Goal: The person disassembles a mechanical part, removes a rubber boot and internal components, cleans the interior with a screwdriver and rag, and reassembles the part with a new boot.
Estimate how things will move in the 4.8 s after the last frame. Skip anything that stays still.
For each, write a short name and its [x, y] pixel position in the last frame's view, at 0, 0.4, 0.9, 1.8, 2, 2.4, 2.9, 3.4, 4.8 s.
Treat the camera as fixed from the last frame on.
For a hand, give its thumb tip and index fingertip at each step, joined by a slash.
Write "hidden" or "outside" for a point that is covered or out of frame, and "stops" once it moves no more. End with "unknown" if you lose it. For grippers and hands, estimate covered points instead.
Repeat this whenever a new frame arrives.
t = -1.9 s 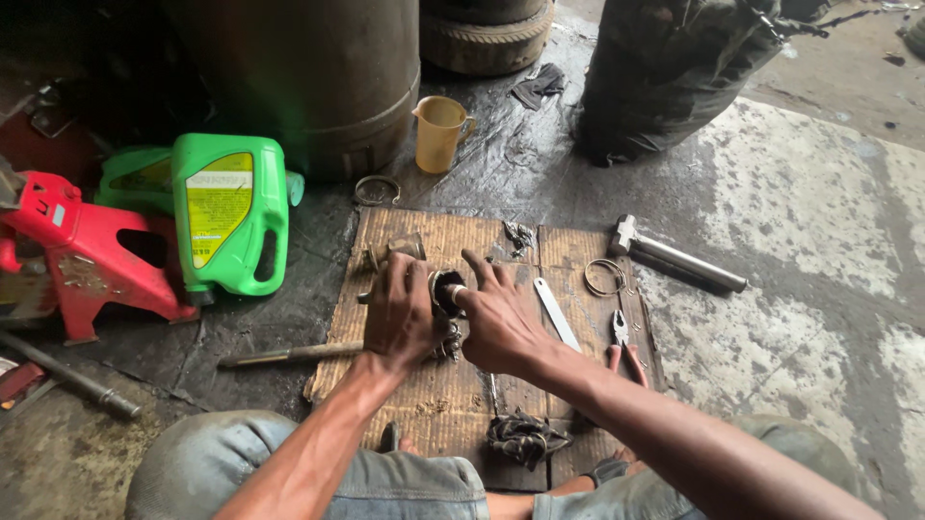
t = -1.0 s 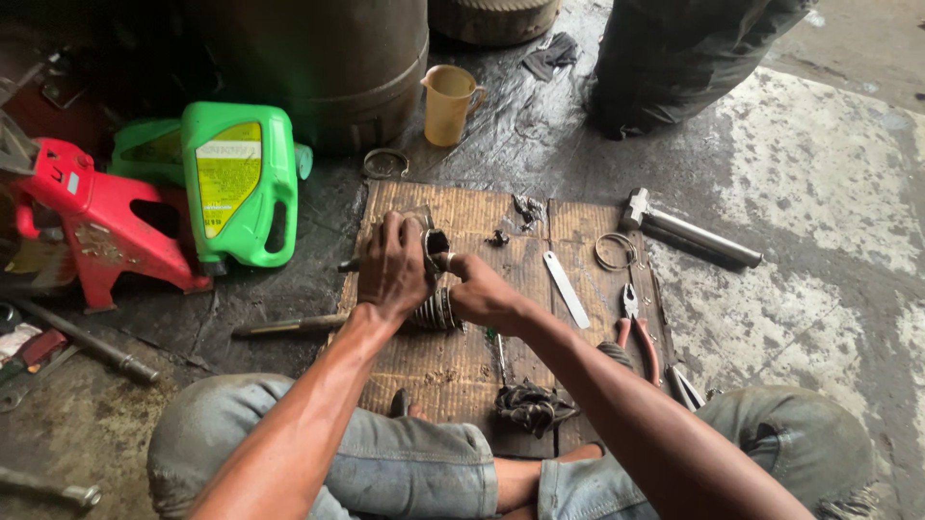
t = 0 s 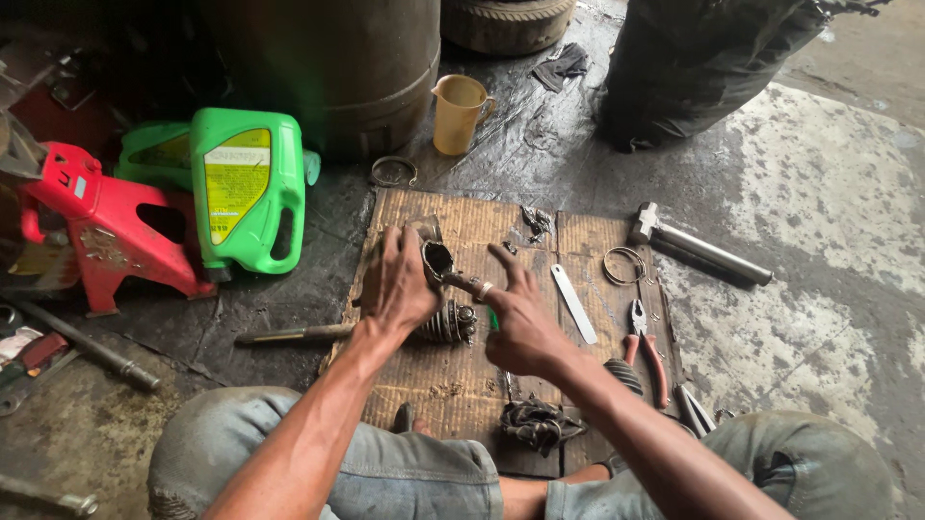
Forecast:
metal CV joint housing with splined stub: [434, 261] [441, 276] [440, 303] [431, 261] [432, 260] [439, 264] [451, 280] [448, 279] [427, 258]
left hand: [426, 277]/[416, 237] [434, 287]/[426, 255] [409, 303]/[423, 264] [425, 276]/[411, 241] [427, 268]/[410, 239] [445, 265]/[421, 248] [454, 295]/[437, 252] [458, 301]/[434, 258] [422, 286]/[406, 245]
right hand: [514, 330]/[452, 277] [491, 294]/[441, 288] [491, 320]/[453, 304] [471, 303]/[452, 250] [469, 343]/[437, 265] [503, 321]/[438, 275] [514, 304]/[467, 294] [509, 315]/[451, 296] [534, 303]/[512, 260]

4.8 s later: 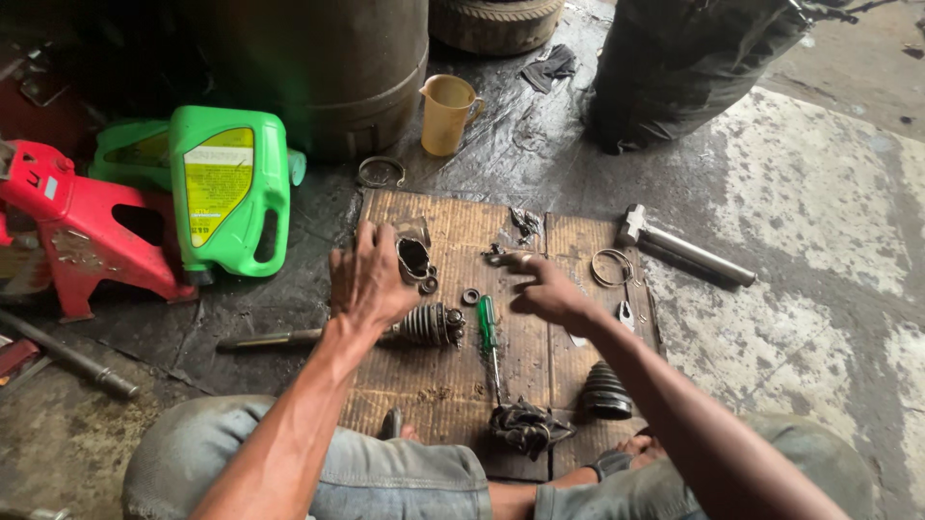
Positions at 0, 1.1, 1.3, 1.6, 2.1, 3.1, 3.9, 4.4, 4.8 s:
metal CV joint housing with splined stub: [412, 260] [423, 244] [432, 253] [477, 265] [550, 293] [595, 346] stops
dark greasy rag: [528, 429] [528, 429] [528, 429] [527, 435] [622, 273] [556, 258] [500, 264] [494, 249] [499, 245]
left hand: [406, 288]/[390, 247] [417, 289]/[404, 237] [439, 281]/[411, 243] [478, 279]/[448, 253] [539, 259]/[505, 268] [516, 224]/[512, 236] [484, 226]/[512, 236] [454, 212]/[475, 232] [469, 213]/[483, 234]
right hand: [520, 306]/[497, 262] [540, 226]/[522, 222] [542, 315]/[520, 278] [532, 403]/[512, 370] [631, 239]/[633, 214] [574, 238]/[589, 197] [494, 316]/[495, 260] [499, 328]/[484, 294] [510, 306]/[505, 279]

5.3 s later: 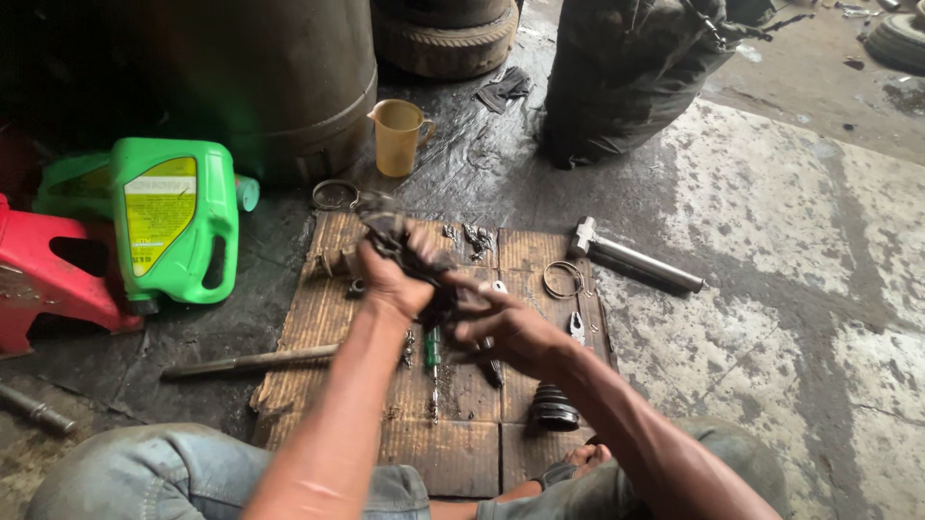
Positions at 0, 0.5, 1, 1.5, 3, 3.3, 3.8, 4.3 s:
dark greasy rag: [415, 260] [515, 260] [519, 262] [532, 261] [488, 276] [535, 286] [508, 283] [478, 291]
left hand: [387, 209]/[401, 229] [476, 261]/[491, 260] [398, 242]/[464, 244] [400, 242]/[476, 243] [429, 227]/[481, 237] [426, 238]/[461, 255] [529, 308]/[515, 289] [474, 292]/[470, 284]
right hand: [467, 329]/[455, 283] [522, 272]/[541, 237] [530, 250]/[552, 229] [527, 263]/[557, 218] [479, 266]/[480, 231] [528, 246]/[550, 208] [509, 265]/[524, 226] [490, 267]/[501, 235]

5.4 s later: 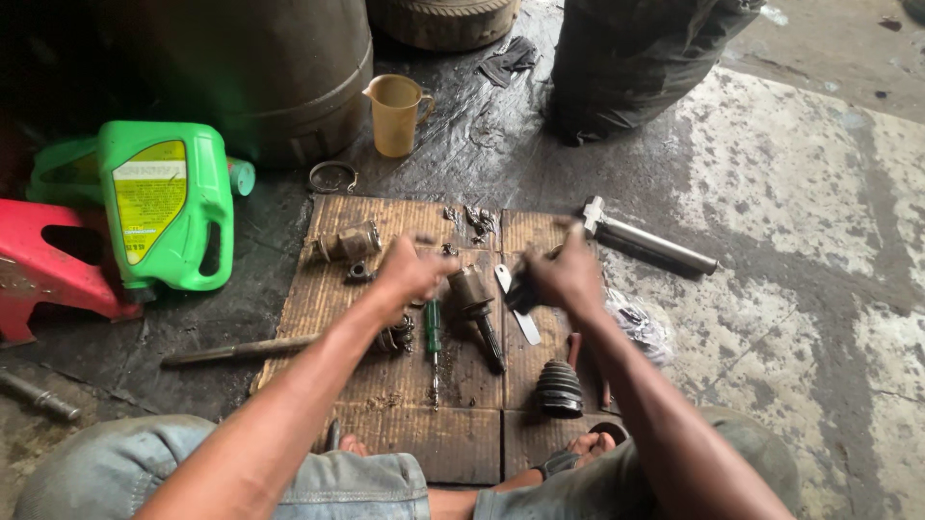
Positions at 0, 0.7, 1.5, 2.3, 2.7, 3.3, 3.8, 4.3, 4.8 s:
metal CV joint housing with splined stub: [474, 305] [447, 273] [399, 278] [412, 284] [390, 285] [382, 281] [383, 280] [385, 287] [394, 287]
dark greasy rag: [526, 286] [451, 326] [420, 341] [457, 359] [425, 306] [419, 333] [444, 334] [421, 315] [430, 315]
left hand: [455, 265]/[437, 243] [384, 293]/[383, 305] [407, 280]/[406, 277] [398, 283]/[422, 277] [384, 263]/[400, 282] [382, 260]/[387, 272] [386, 265]/[389, 279] [392, 275]/[392, 293] [398, 274]/[399, 281]
right hand: [531, 258]/[557, 229] [457, 295]/[489, 236] [414, 319]/[434, 313] [430, 313]/[424, 325] [418, 321]/[431, 293] [418, 323]/[427, 304] [416, 312]/[423, 301] [425, 307]/[421, 304] [421, 323]/[435, 320]

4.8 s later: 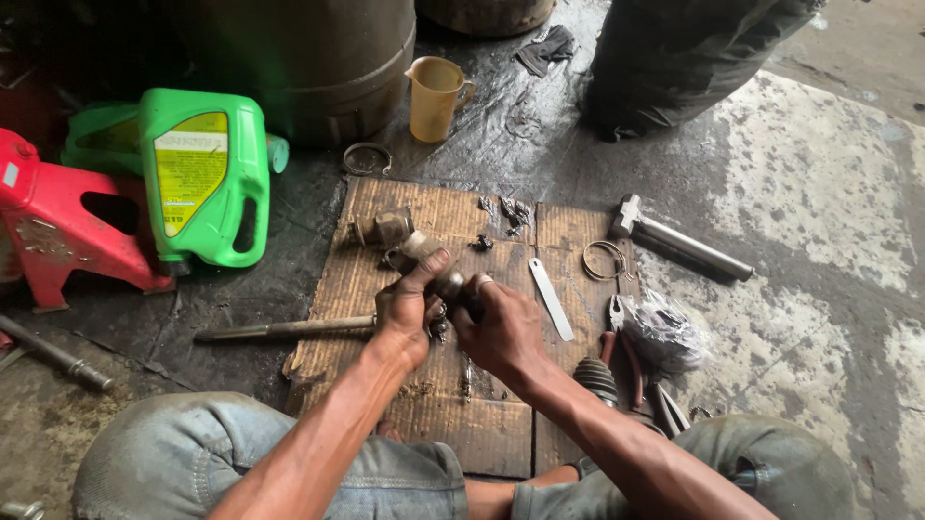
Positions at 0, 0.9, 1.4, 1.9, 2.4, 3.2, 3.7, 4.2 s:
metal CV joint housing with splined stub: [437, 270] [439, 276] [443, 266] [424, 269] [436, 279] [385, 264] [541, 313] [548, 338]
dark greasy rag: [471, 300] [473, 351] [462, 294] [457, 319] [483, 343] [574, 314] [587, 310] [585, 311]
green-handled screwdriver: [468, 376] [468, 376] [468, 376] [468, 376] [468, 376] [468, 376] [468, 376] [516, 353]
left hand: [443, 257]/[440, 265] [433, 254]/[436, 263] [444, 262]/[433, 264] [427, 250]/[435, 261] [438, 267]/[453, 273] [379, 218]/[379, 219] [527, 287]/[494, 293] [465, 305]/[450, 263]
right hand: [462, 307]/[476, 305] [466, 292]/[454, 317] [460, 295]/[465, 307] [457, 315]/[455, 290] [485, 287]/[475, 301] [556, 282]/[557, 271] [570, 283]/[568, 266] [574, 284]/[567, 267]

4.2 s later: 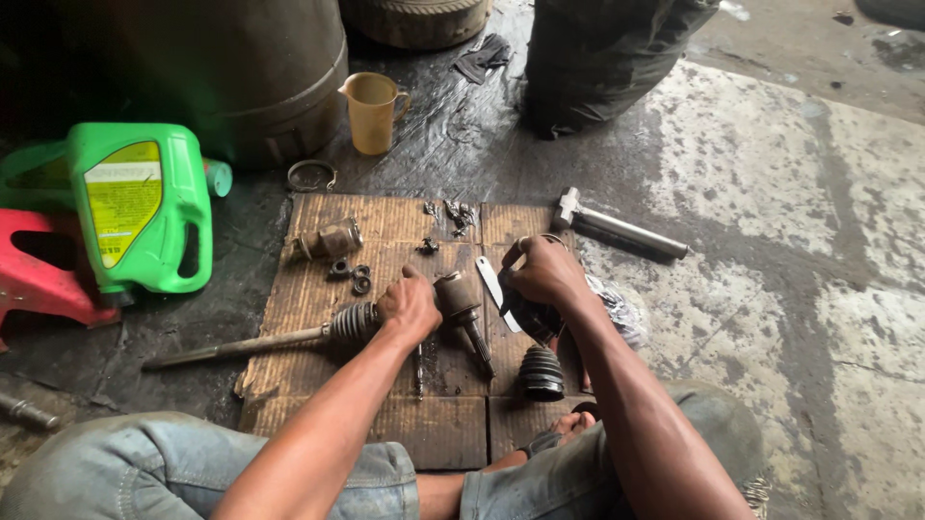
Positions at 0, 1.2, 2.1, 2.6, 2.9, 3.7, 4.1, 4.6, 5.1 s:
metal CV joint housing with splined stub: [460, 311] [460, 311] [460, 311] [460, 311] [460, 311] [460, 311] [460, 311] [455, 307] [406, 283]
dark greasy rag: [528, 305] [481, 329] [448, 290] [594, 220] [432, 288] [403, 279] [466, 265] [525, 289] [493, 278]
green-handled screwdriver: [418, 347] [301, 231] [416, 238] [818, 88] stops
left hand: [420, 311]/[402, 271] [316, 214]/[298, 225] [387, 227]/[375, 239] [357, 258]/[356, 266] [392, 233]/[401, 228] [304, 238]/[364, 230] [434, 272]/[408, 231] [475, 294]/[434, 305] [411, 262]/[399, 288]
right hand: [513, 280]/[507, 264] [467, 311]/[466, 312] [476, 253]/[478, 251] [616, 203]/[629, 186] [438, 250]/[430, 245] [404, 297]/[398, 255] [459, 257]/[472, 239] [519, 285]/[511, 259] [482, 274]/[482, 231]

